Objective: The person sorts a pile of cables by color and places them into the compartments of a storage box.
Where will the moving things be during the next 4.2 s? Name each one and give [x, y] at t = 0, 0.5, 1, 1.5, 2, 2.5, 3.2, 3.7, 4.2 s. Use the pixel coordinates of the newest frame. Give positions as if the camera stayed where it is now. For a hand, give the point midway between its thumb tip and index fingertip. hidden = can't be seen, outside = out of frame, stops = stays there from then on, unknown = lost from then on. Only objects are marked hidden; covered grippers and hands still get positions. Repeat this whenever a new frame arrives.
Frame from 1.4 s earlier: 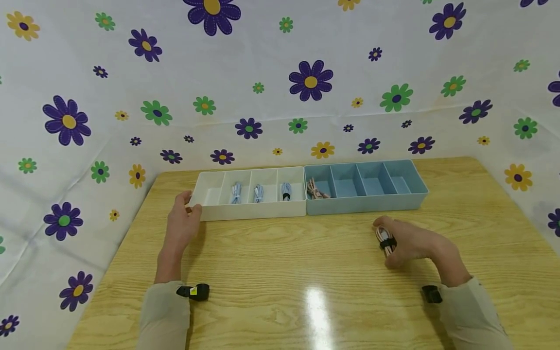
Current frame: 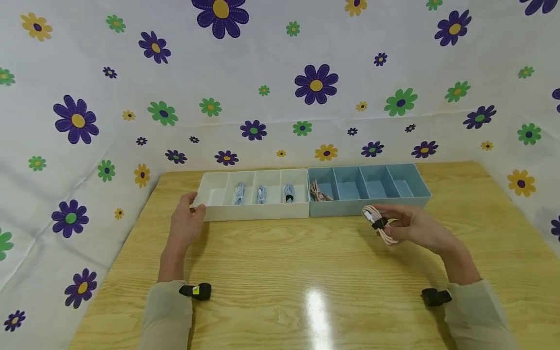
coiled pink cable with black strap: [380, 225] [368, 200] [352, 182] [344, 180] [345, 180] [344, 183] [343, 190] stops
right hand: [362, 215] [353, 194] [339, 178] [333, 175] [335, 175] [333, 179] [333, 184] [333, 183] [334, 173]

